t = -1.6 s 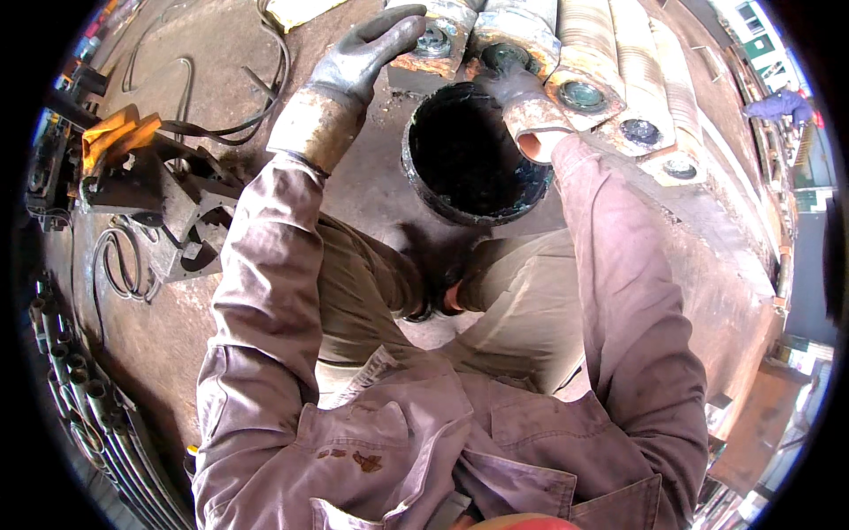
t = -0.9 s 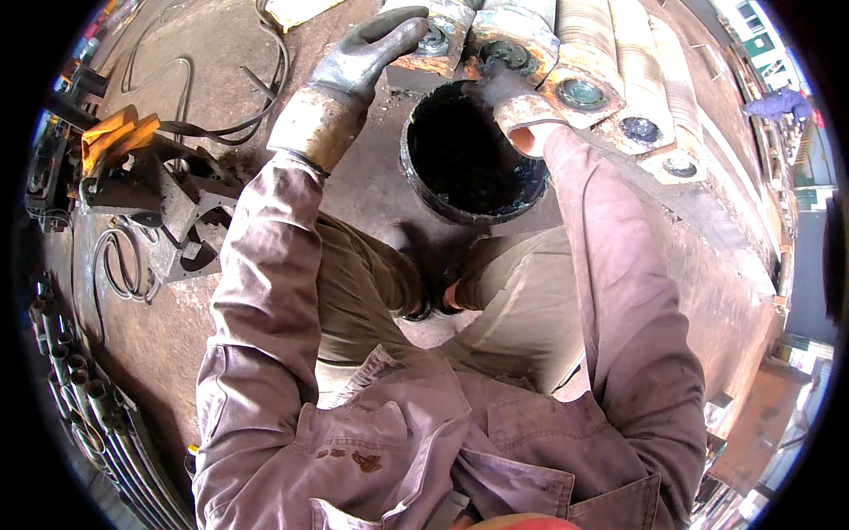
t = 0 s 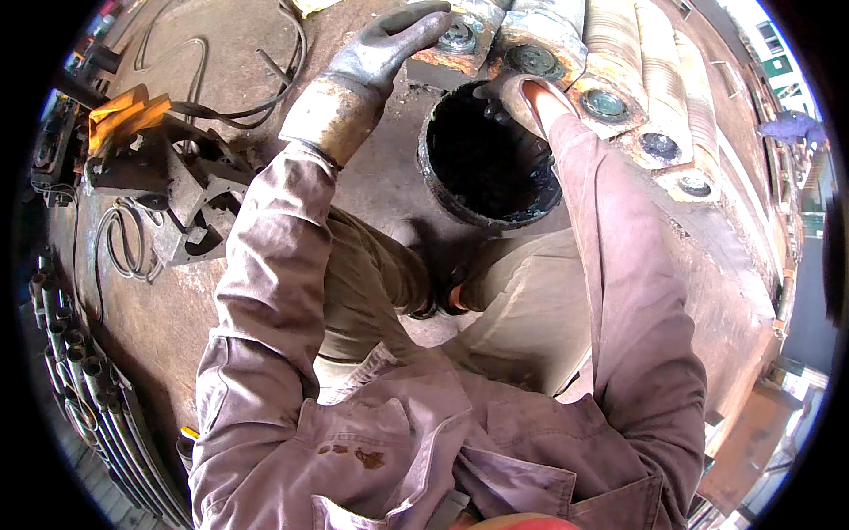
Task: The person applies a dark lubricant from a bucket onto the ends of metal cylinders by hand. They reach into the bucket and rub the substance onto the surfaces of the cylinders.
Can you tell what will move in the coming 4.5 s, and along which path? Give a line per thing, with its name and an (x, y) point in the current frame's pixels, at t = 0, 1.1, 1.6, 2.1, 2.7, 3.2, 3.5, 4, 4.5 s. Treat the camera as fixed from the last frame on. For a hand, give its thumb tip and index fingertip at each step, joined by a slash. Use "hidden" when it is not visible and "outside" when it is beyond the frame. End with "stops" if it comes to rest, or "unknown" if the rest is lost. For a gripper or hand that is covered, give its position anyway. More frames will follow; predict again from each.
left hand: (450, 23)/(451, 10) (518, 34)/(520, 18) (484, 26)/(487, 10) (479, 37)/(484, 19) (469, 42)/(474, 27) (460, 47)/(478, 34) (465, 47)/(484, 35) (482, 45)/(491, 34) (478, 49)/(485, 37)
right hand: (476, 92)/(494, 89) (499, 238)/(500, 232) (514, 91)/(525, 90) (516, 113)/(513, 94) (528, 138)/(544, 125) (512, 127)/(511, 128) (534, 138)/(534, 149) (562, 161)/(576, 169) (593, 157)/(599, 164)

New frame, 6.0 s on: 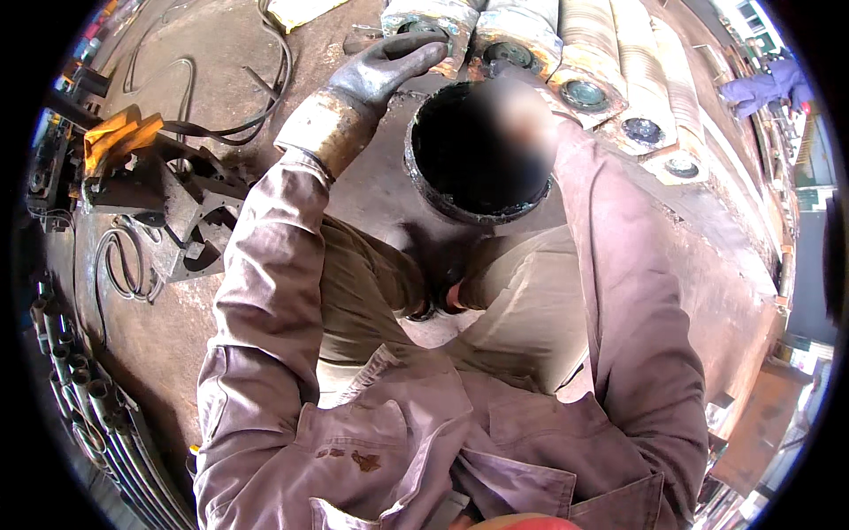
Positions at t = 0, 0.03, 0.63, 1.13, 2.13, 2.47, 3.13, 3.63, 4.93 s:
black grease bucket: (478, 152) (478, 152) (478, 152) (478, 152) (478, 152) (478, 152) (478, 152) (478, 152) (543, 174)
left hand: (445, 52)/(452, 42) (440, 52)/(447, 41) (428, 53)/(466, 35) (397, 9)/(409, 2) (436, 22)/(441, 13) (432, 27)/(439, 18) (434, 30)/(439, 21) (423, 20)/(430, 12) (559, 42)/(552, 33)
right hand: (480, 82)/(500, 66) (480, 85)/(498, 68) (473, 119)/(472, 100) (415, 98)/(429, 78) (495, 72)/(501, 84) (515, 47)/(499, 49) (500, 50)/(497, 57) (510, 80)/(518, 73) (588, 180)/(574, 180)

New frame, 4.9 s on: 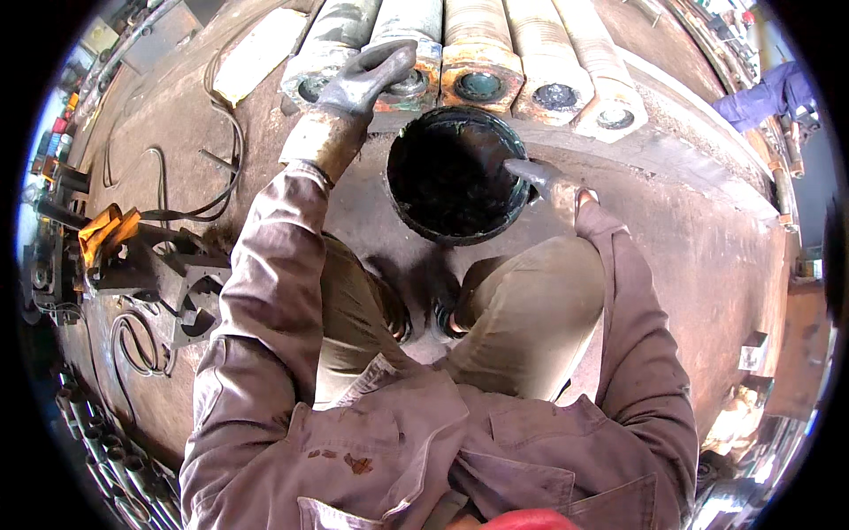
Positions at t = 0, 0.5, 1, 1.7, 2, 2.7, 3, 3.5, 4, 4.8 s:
left hand: (404, 53)/(408, 45) (457, 54)/(450, 46) (444, 35)/(438, 21) (450, 26)/(451, 20) (447, 19)/(450, 13) (429, 54)/(432, 44) (436, 60)/(439, 52) (459, 45)/(454, 40) (480, 61)/(456, 20) (433, 57)/(432, 26)
right hand: (511, 165)/(505, 170) (583, 184)/(578, 177) (607, 181)/(598, 180) (530, 174)/(516, 180) (560, 124)/(567, 129) (485, 76)/(485, 72) (450, 91)/(447, 87) (470, 138)/(490, 113) (489, 152)/(498, 141) (463, 160)/(475, 149)

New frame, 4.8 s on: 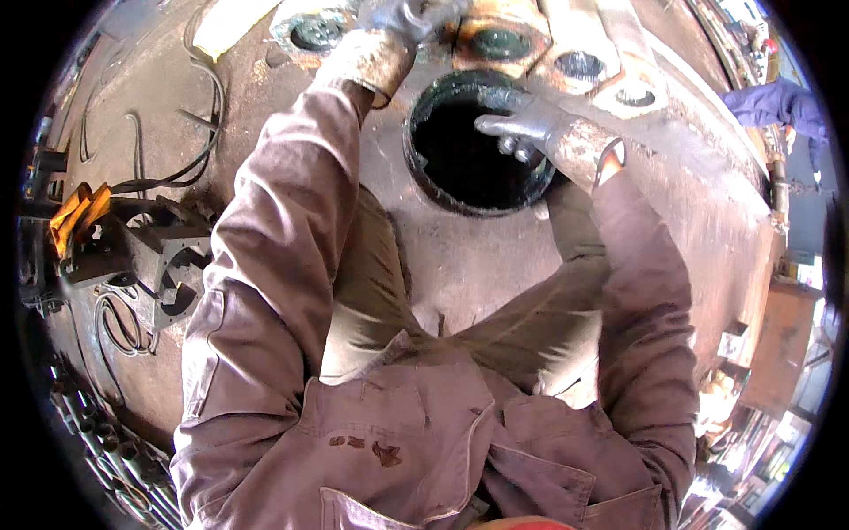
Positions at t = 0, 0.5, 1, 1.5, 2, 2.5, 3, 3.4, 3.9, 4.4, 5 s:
left hand: (447, 9)/outside (493, 25)/outside (488, 20)/outside outside (471, 45)/(456, 20) (435, 56)/(419, 43) (433, 70)/(417, 58) (430, 69)/(416, 57) (432, 49)/(413, 37) (439, 43)/(419, 30) (446, 67)/(426, 52)
right hand: (477, 124)/(486, 112) (492, 268)/(507, 205) (528, 184)/(490, 189) (493, 212)/(480, 196) (500, 94)/(496, 83) (463, 46)/(469, 44) (438, 57)/(472, 40) (462, 74)/(476, 58) (477, 117)/(484, 104) (467, 74)/(467, 75) (459, 270)/(488, 214)

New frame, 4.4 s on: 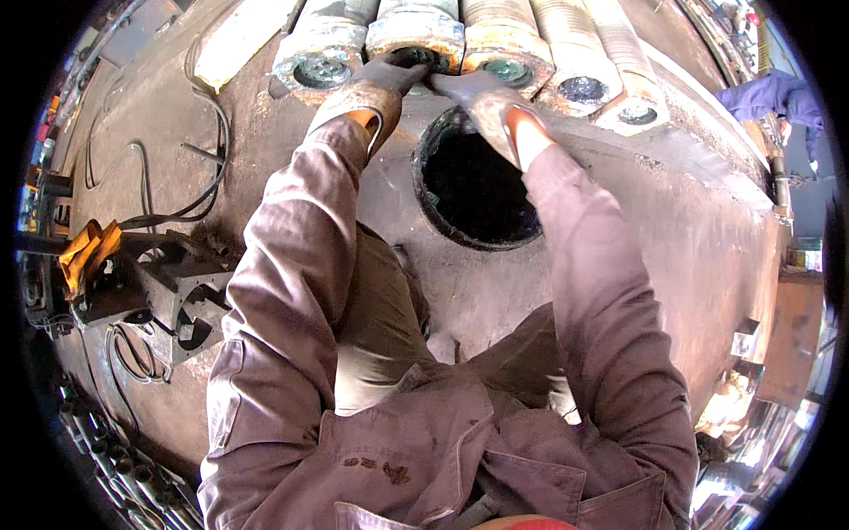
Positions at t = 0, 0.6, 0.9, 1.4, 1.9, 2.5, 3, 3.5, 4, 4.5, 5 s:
left hand: (450, 65)/(428, 51) (459, 91)/(437, 75) (455, 90)/(434, 76) (450, 96)/(429, 79) (447, 95)/(428, 82) (455, 97)/(436, 81) (461, 88)/(444, 76) (462, 84)/(442, 71) (462, 85)/(446, 73) (455, 83)/(438, 71) (448, 82)/(432, 69)
right hand: (480, 98)/(480, 97) (479, 304)/(506, 245) (488, 142)/(492, 122) (483, 67)/(485, 63) (479, 66)/(479, 63) (492, 84)/(491, 74) (547, 266)/(538, 244) (523, 265)/(519, 244) (569, 140)/(561, 134) (517, 97)/(508, 96) (476, 70)/(484, 64)

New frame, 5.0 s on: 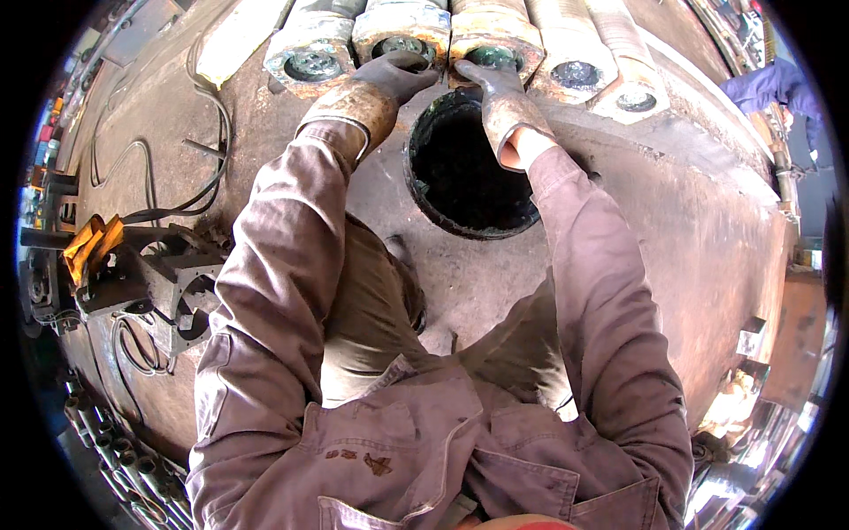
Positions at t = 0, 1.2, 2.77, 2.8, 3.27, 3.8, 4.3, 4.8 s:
left hand: (435, 78)/(420, 66) (444, 93)/(433, 79) (449, 54)/(437, 43) (437, 54)/(424, 45) (421, 50)/(409, 42) (421, 53)/(400, 41) (412, 57)/(398, 47) (446, 54)/(428, 44)
right hand: (463, 64)/(473, 59) (465, 89)/(483, 70) (479, 129)/(461, 122) (470, 129)/(452, 124) (422, 109)/(414, 121) (424, 139)/(422, 135) (468, 87)/(471, 91) (527, 109)/(518, 112)

